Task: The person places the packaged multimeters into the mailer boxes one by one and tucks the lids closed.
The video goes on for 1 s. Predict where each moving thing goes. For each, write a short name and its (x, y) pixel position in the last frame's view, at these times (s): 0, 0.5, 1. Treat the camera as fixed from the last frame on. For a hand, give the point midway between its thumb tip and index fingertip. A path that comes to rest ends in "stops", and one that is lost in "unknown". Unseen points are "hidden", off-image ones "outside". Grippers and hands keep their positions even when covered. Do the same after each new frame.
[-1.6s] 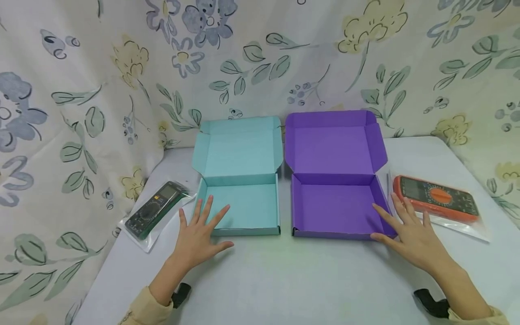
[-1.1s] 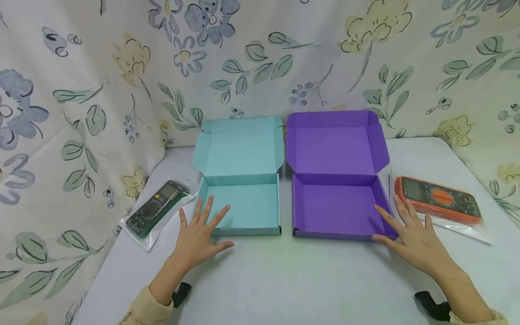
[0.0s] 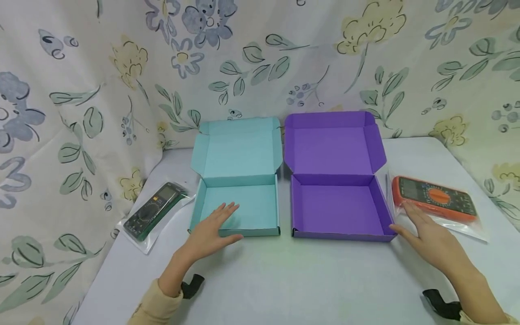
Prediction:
left hand: (239, 223) (250, 223) (271, 223)
right hand: (399, 214) (440, 211) (484, 209)

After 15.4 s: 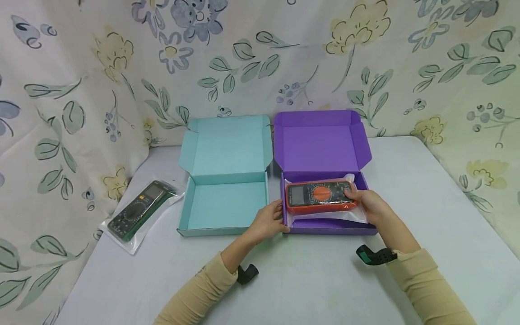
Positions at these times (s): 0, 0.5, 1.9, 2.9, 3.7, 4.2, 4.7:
orange multimeter in plastic bag: (322, 197) (321, 198) (321, 199) (325, 212) stops
left hand: (286, 215) (286, 215) (286, 214) (271, 164) (269, 156) (273, 156) (279, 155)
right hand: (343, 194) (346, 196) (348, 197) (387, 157) (378, 154) (374, 154) (380, 154)

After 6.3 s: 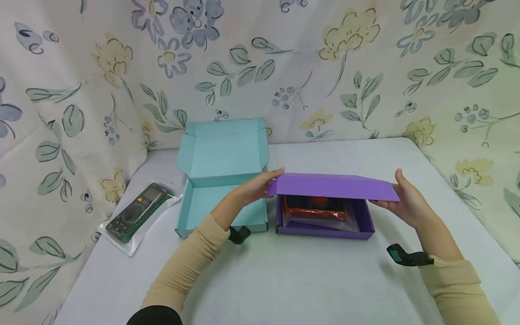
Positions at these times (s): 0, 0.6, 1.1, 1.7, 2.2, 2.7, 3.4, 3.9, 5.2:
left hand: (285, 173) (286, 183) (286, 199) (285, 210) (283, 219) stops

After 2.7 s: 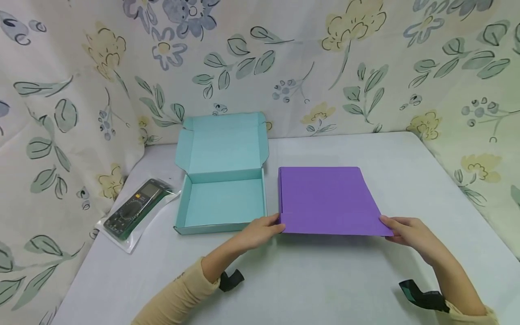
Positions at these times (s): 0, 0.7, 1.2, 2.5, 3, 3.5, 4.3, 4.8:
right hand: (385, 223) (380, 224) (380, 225) (379, 222) (379, 221) (377, 224) (370, 216) (371, 218)

